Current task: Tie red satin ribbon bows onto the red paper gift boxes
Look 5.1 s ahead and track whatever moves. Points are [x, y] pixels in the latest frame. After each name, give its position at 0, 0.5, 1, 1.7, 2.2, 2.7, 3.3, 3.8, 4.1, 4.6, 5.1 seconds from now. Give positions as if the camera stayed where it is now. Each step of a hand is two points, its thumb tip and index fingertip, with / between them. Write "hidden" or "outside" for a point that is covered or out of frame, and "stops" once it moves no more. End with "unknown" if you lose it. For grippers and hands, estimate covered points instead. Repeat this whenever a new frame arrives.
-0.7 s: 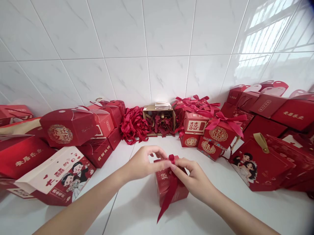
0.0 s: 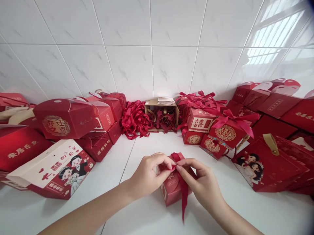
small red gift box with cream lettering: [173, 183] [177, 177] [178, 180] [176, 181] [176, 182] [177, 183] [175, 182] [175, 184] [174, 187] stops
red satin ribbon: [179, 168] [175, 164] [176, 167] [176, 165] [174, 162] [175, 165] [176, 167] [180, 171] [178, 173] stops
left hand: [170, 168]/[170, 172] [166, 166]/[170, 174] [173, 168]/[175, 166] [174, 171]/[176, 165] [176, 168]/[174, 161] [174, 171]/[175, 163] [171, 165]/[167, 159] [178, 173]/[177, 176] [173, 173]/[177, 175] [171, 173]/[179, 171] [170, 175]/[176, 167]
right hand: [178, 166]/[175, 167] [183, 168]/[176, 166] [180, 166]/[175, 168] [179, 166]/[174, 170] [179, 173]/[174, 165] [183, 172]/[176, 169] [176, 170]/[174, 174] [187, 166]/[177, 176] [185, 161]/[180, 159] [198, 196]/[191, 169] [185, 168]/[188, 171]

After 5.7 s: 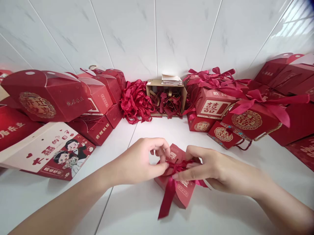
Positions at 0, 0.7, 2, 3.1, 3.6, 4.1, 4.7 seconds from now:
small red gift box with cream lettering: [177, 178] [173, 176] [173, 178] [178, 177] [171, 176] [166, 175] [167, 174]
red satin ribbon: [177, 170] [173, 172] [174, 173] [176, 167] [173, 167] stops
left hand: [166, 163]/[168, 161] [164, 168]/[169, 168] [169, 180]/[165, 177] [180, 164]/[168, 168] [176, 166]/[169, 163] [171, 163]/[158, 165] [173, 165]/[167, 164]
right hand: [195, 172]/[172, 182] [187, 177]/[169, 185] [185, 181]/[173, 192] [195, 152]/[196, 159] [186, 163]/[181, 155] [186, 162]/[199, 171] [190, 160]/[203, 167]

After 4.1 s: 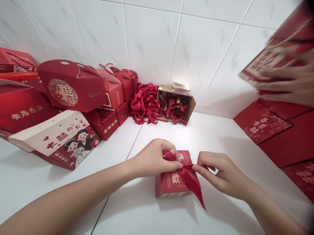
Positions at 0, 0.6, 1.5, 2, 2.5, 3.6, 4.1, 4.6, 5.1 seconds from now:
small red gift box with cream lettering: [175, 176] [174, 175] [211, 135] [200, 107] [203, 109] stops
red satin ribbon: [184, 168] [183, 167] [212, 123] [201, 100] [205, 101] stops
red gift box with round gold emblem: [72, 86] [72, 86] [72, 86] [72, 86] [72, 86] [72, 86] [116, 108] [158, 129] [171, 159]
red satin ribbon: hidden hidden hidden hidden hidden [177, 134] [206, 144] [257, 163] [217, 185]
left hand: [182, 165]/[170, 165] [183, 168]/[177, 166] [161, 127]/[159, 131] [161, 130]/[158, 131] [150, 129]/[152, 128] [174, 151]/[185, 142] unknown
right hand: [195, 166]/[207, 176] [198, 165]/[210, 173] [212, 136]/[210, 122] [202, 108]/[201, 102] [198, 113]/[204, 106] [182, 132]/[180, 136] unknown

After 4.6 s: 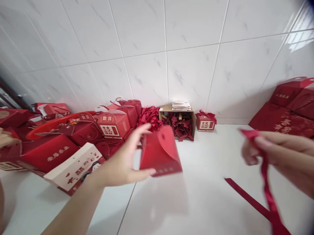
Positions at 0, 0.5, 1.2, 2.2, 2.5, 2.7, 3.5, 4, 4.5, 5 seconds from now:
red gift box with round gold emblem: [160, 153] [178, 185] [179, 185] [181, 187] [196, 198] [203, 204] [205, 207] [206, 210] [207, 208] [203, 201]
red satin ribbon: [267, 193] [225, 225] [220, 223] [213, 200] [211, 194] [210, 191] [200, 185] [240, 231] [191, 181] [213, 191]
left hand: [150, 167]/[149, 128] [171, 179]/[180, 170] [178, 176]/[180, 179] [172, 171]/[171, 163] [181, 173]/[179, 169] [185, 179]/[184, 173] [187, 184]/[185, 177] [186, 175]/[185, 183] [150, 161]/[150, 163] [193, 188]/[183, 186]
right hand: [242, 148]/[238, 162] [195, 172]/[206, 186] [188, 177]/[200, 192] unknown

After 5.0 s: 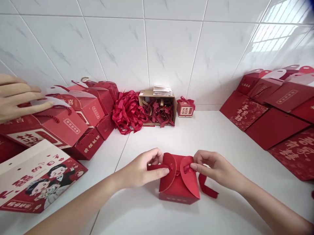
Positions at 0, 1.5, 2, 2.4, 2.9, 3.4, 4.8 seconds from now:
red satin ribbon: [187, 168] [187, 171] [184, 165] [181, 164] [183, 162] [184, 163] [189, 113]
left hand: [170, 169]/[161, 169] [170, 164]/[157, 175] [153, 157]/[148, 161] [146, 190]/[145, 190] [131, 130]/[139, 133] unknown
right hand: [191, 164]/[203, 171] [197, 166]/[217, 173] [197, 155]/[198, 158] [194, 186]/[187, 178] [210, 146]/[204, 133] [233, 118]/[230, 113] [197, 113]/[183, 108]

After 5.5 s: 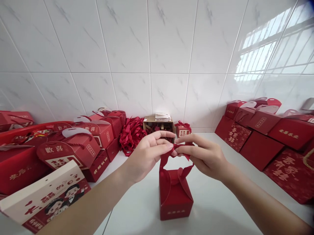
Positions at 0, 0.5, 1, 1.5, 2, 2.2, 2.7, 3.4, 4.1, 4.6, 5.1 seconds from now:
red gift box with round gold emblem: [175, 195] [176, 195] [178, 194] [178, 194] [178, 193] [182, 192] [178, 195] [182, 194] [180, 195] [181, 197] [181, 199]
red satin ribbon: [175, 151] [176, 175] [180, 181] [176, 183] [180, 181] [192, 177] [180, 173] [181, 176] [180, 168] [181, 169] [178, 174]
left hand: [175, 144]/[176, 136] [127, 172]/[136, 164] [166, 180]/[161, 180] [172, 185]/[160, 183] [170, 184]/[160, 174] [186, 189]/[177, 183] [174, 169]/[171, 175] [171, 175]/[164, 177] [177, 152]/[178, 153] [176, 174]/[175, 180] [172, 178]/[174, 180]
right hand: [188, 151]/[175, 156] [221, 164]/[221, 168] [191, 171]/[197, 182] [184, 179]/[195, 192] [194, 177]/[203, 192] [199, 171]/[202, 186] [185, 178]/[179, 176] [182, 173]/[183, 183] [179, 176]/[179, 187] [180, 170]/[183, 173] [180, 179]/[177, 180]

